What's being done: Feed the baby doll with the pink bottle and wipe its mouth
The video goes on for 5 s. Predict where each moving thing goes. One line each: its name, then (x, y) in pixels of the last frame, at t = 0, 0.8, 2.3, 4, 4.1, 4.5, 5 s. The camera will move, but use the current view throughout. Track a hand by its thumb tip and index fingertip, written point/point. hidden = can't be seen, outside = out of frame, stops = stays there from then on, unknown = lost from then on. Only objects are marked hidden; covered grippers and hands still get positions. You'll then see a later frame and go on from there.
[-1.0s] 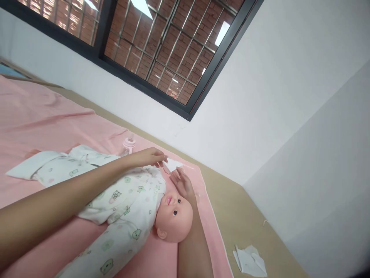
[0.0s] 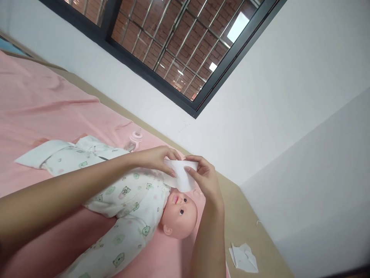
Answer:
white tissue: (182, 175) (170, 178) (170, 190) (174, 188) (174, 188) (175, 190) (175, 192)
left hand: (176, 177)/(179, 172) (177, 179)/(170, 177) (166, 182)/(174, 194) (169, 183)/(178, 193) (168, 183)/(179, 192) (168, 185)/(179, 194) (168, 187)/(178, 197)
right hand: (186, 166)/(186, 158) (189, 169)/(189, 164) (184, 175)/(183, 171) unknown

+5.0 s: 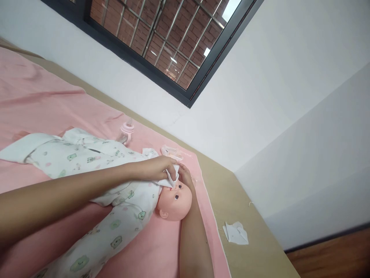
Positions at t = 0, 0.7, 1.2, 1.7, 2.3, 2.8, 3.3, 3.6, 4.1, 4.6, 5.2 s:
white tissue: (169, 178) (169, 170) (169, 172) (169, 174) (168, 177) (169, 180) (169, 176) (170, 176) (167, 178) (161, 156) (185, 163)
left hand: (162, 174)/(173, 184) (163, 168)/(173, 175) (162, 169)/(172, 176) (161, 171)/(169, 179) (161, 174)/(170, 184) (163, 178)/(169, 187) (168, 175)/(173, 182) (169, 177)/(174, 185) (165, 174)/(171, 181) (163, 144)/(166, 151) (134, 124)/(127, 111)

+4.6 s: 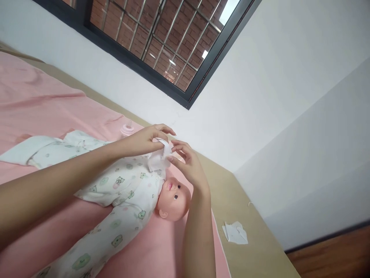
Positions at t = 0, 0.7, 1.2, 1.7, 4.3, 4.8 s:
white tissue: (160, 157) (184, 163) (181, 167) (177, 148) (172, 152) (172, 152)
clear bottle cap: (194, 181) (194, 181) hidden hidden hidden (197, 169)
left hand: (162, 145)/(165, 151) (134, 126)/(127, 113) unknown
right hand: (169, 156)/(170, 153) (195, 161)/(188, 158) (190, 162)/(186, 160) (184, 149)/(184, 145) (178, 155)/(179, 150) (197, 168)/(197, 163)

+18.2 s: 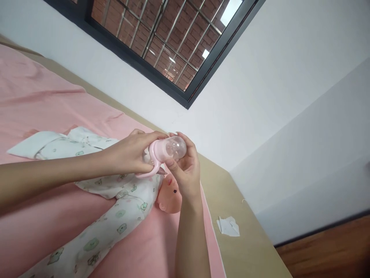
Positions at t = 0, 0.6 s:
clear bottle cap: (177, 148) (174, 155)
left hand: (156, 163)/(170, 140) (147, 161)/(169, 151)
right hand: (165, 159)/(176, 132) (161, 159)/(170, 142)

